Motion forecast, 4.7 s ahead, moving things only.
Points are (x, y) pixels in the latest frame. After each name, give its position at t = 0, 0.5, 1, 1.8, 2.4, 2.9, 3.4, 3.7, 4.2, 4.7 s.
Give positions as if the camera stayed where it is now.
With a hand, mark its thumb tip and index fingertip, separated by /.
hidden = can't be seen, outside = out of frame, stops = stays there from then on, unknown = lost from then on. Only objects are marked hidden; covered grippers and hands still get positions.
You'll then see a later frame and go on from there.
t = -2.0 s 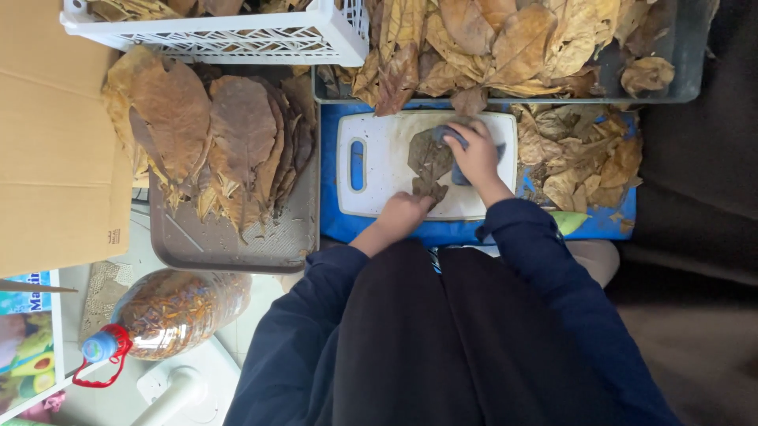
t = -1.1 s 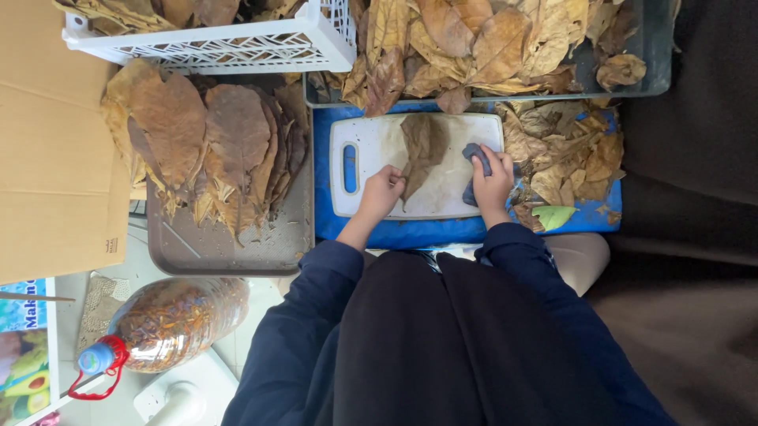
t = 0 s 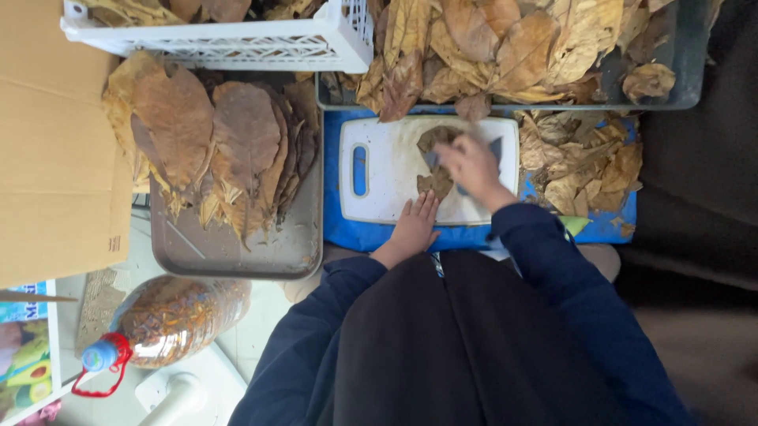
blue-grey cloth: (456, 157) (469, 142) (471, 144) (455, 172) (483, 167) (484, 182) (488, 178) (479, 179) (482, 180) (487, 176)
wrinkled torn tan leaf: (438, 157) (442, 159) (442, 157) (443, 153) (439, 157) (443, 166) (268, 135) (254, 123) stops
small smooth brown oval leaf: (469, 30) (469, 30) (469, 30) (469, 30) (469, 30) (469, 30) (469, 30) (469, 30) (469, 30) outside
left hand: (438, 232)/(435, 199) (437, 233)/(437, 200) (436, 232)/(438, 198) (436, 231)/(437, 199) (442, 218)/(437, 197) (406, 212)/(419, 181) (262, 224)/(260, 181) (278, 185)/(275, 159) (444, 79)/(456, 56) outside
right hand: (441, 157)/(442, 149) (460, 128)/(461, 121) (457, 130)/(458, 123) (429, 180)/(423, 175) (483, 154)/(490, 141) (485, 170)/(491, 158) (493, 164)/(500, 153) (479, 170)/(485, 157) (483, 174)/(487, 159) (489, 168)/(493, 155)

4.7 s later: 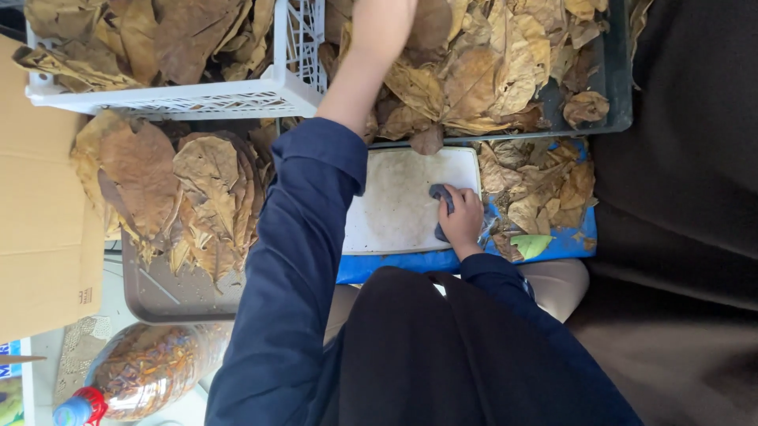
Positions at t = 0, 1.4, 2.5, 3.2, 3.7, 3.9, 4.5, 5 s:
blue-grey cloth: (442, 205) (430, 216) (433, 218) (427, 197) (424, 211) (422, 181) (443, 205) (442, 206)
small smooth brown oval leaf: (426, 24) (410, 202) (410, 202) (407, 203) (409, 200) (410, 206) (400, 195) (401, 203)
left hand: (412, 23)/outside (421, 275)/(425, 248) (420, 278)/(426, 247) (417, 271)/(426, 246) (415, 271)/(425, 247) (415, 269)/(425, 246) (402, 223)/(398, 217) (384, 225)/(378, 209)
right hand: (443, 197)/(444, 185) (403, 219)/(397, 213) (406, 223)/(404, 215) (399, 201)/(400, 195) (396, 219)/(396, 211) (397, 180)/(401, 169) (443, 206)/(448, 192) (444, 206)/(448, 193)

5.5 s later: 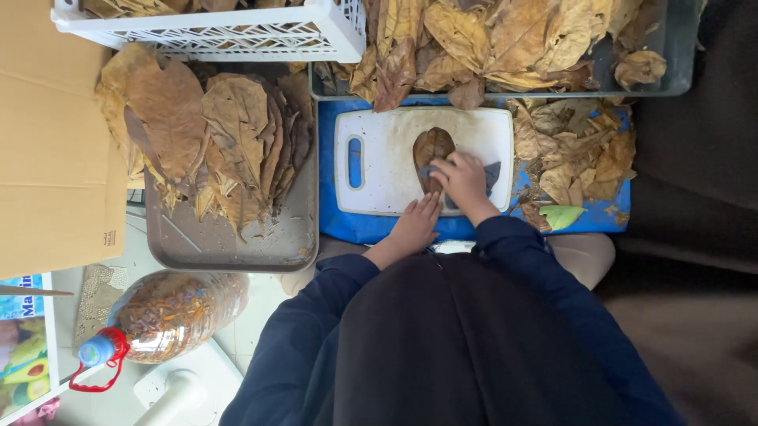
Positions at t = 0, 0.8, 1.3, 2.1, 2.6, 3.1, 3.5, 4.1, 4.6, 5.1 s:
blue-grey cloth: (459, 176) (455, 143) (450, 140) (457, 150) (456, 141) (460, 125) (475, 173) (476, 176) (463, 182) (464, 153)
left hand: (436, 235)/(439, 202) (432, 240)/(440, 205) (431, 239)/(441, 204) (430, 240)/(442, 207) (430, 240)/(442, 208) (437, 230)/(441, 201) (427, 169)/(409, 159) (442, 182)/(434, 167) (436, 227)/(435, 203) (437, 229)/(431, 209)
right hand: (432, 174)/(433, 162) (431, 135)/(439, 124) (418, 138)/(426, 128) (426, 152)/(435, 137) (432, 137)/(443, 125) (441, 114)/(462, 118) (467, 164)/(478, 157) (469, 168)/(480, 158) (439, 181)/(441, 167) (438, 144)/(446, 132)

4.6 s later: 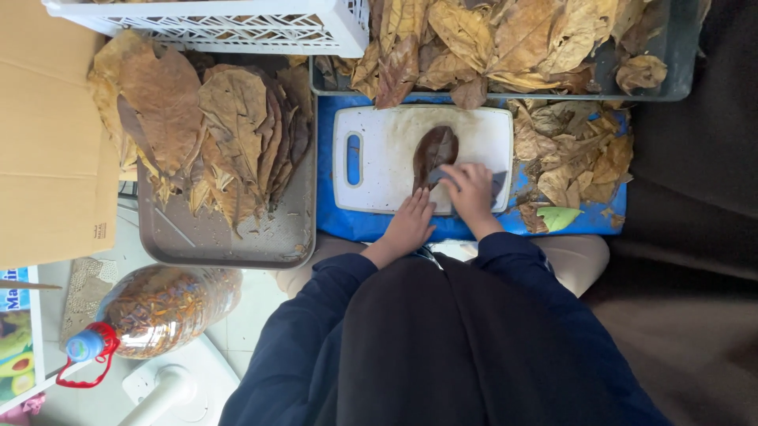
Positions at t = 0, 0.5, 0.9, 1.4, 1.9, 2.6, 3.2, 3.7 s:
blue-grey cloth: (462, 181) (463, 152) (450, 143) (449, 164) (448, 174) (448, 144) (466, 174) (466, 174)
left hand: (434, 226)/(433, 201) (435, 228)/(429, 208) (430, 216)/(429, 208) (432, 217)/(428, 210) (432, 217)/(428, 212) (430, 214)/(426, 210) (430, 177)/(409, 164) (429, 170)/(417, 134)
right hand: (438, 180)/(440, 166) (437, 142)/(446, 130) (417, 142)/(426, 131) (419, 163)/(425, 153) (419, 182)/(422, 171) (417, 143)/(426, 134) (458, 168)/(467, 158) (462, 168)/(467, 157)

